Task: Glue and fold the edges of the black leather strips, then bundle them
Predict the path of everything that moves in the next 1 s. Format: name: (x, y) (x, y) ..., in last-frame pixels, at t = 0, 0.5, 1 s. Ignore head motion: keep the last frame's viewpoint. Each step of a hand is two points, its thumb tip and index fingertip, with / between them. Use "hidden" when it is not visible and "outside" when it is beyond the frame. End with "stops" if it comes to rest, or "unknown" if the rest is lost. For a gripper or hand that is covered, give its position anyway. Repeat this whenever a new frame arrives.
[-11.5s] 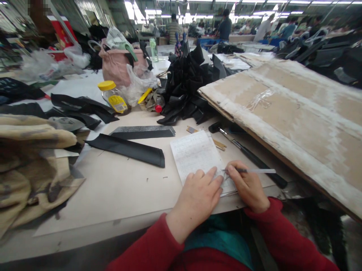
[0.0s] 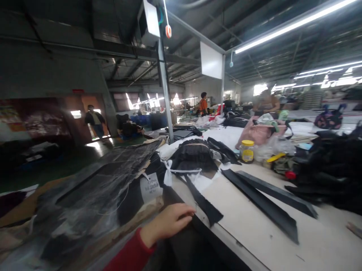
left hand: (192, 218)/(199, 215) (241, 218)/(246, 216) (280, 203)/(288, 199)

